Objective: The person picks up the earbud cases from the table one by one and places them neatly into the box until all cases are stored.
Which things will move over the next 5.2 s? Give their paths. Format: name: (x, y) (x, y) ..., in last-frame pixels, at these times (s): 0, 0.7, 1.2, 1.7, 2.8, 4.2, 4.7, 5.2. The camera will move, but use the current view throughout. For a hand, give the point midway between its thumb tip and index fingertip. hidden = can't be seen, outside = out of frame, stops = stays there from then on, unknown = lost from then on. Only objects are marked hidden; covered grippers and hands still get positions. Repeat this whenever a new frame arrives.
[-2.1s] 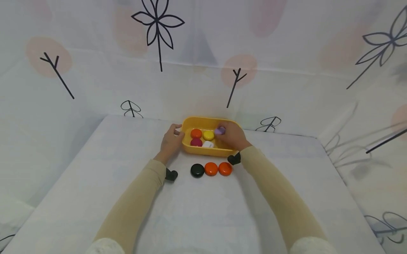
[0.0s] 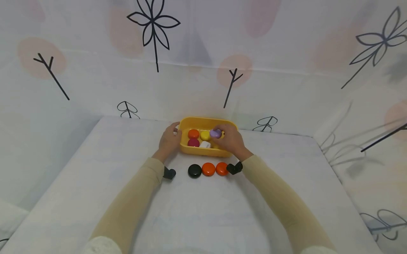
lavender round earbud case: (216, 133) (219, 137) (220, 141) (222, 144) (234, 155) (236, 167) stops
right hand: (219, 135) (222, 140) (224, 143) (226, 147) (238, 158) (240, 170) (238, 167) (233, 152)

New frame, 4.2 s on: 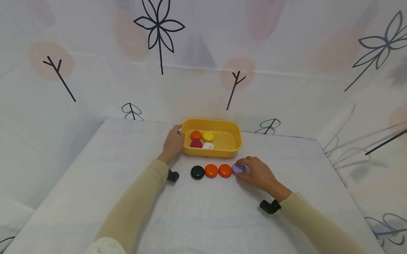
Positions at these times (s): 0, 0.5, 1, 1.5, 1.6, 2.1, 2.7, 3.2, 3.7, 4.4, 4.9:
right hand: (242, 172) (241, 169) (236, 153) (224, 144) (222, 143) (217, 143) (213, 145) stops

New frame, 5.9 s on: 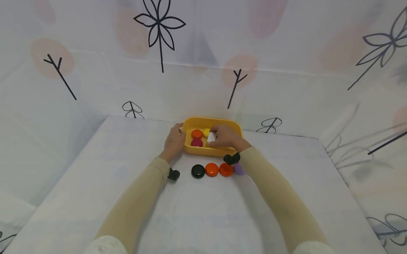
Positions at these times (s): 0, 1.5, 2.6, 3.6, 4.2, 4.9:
white rectangular earbud case: (212, 138) (208, 153) (203, 182) (204, 196) (203, 196) (201, 189)
right hand: (215, 139) (210, 155) (205, 184) (202, 192) (205, 200) (202, 192)

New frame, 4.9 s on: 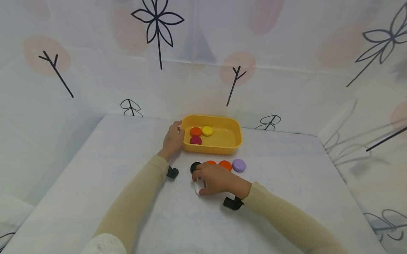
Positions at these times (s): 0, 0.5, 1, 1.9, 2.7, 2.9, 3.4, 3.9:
right hand: (202, 189) (201, 166) (204, 146) (199, 137) stops

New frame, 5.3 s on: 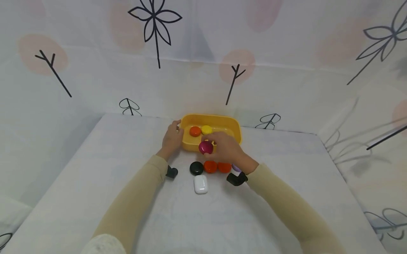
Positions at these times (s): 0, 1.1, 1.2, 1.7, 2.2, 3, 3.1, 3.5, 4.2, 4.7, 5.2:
magenta round earbud case: (206, 147) (213, 178) stops
right hand: (208, 150) (216, 180) (216, 182) (217, 183) (217, 182) (216, 177) (216, 176) (216, 170) (217, 154) (216, 145) (214, 137)

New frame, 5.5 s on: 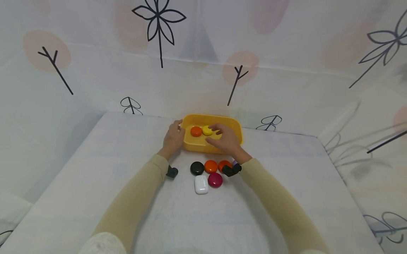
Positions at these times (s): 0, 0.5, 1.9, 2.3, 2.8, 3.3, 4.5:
yellow round earbud case: (207, 131) (207, 131) (207, 130) (207, 130) (207, 130) (207, 130) (209, 120)
right hand: (213, 134) (212, 128) (211, 129) (212, 131) (212, 131) (212, 131) (214, 121)

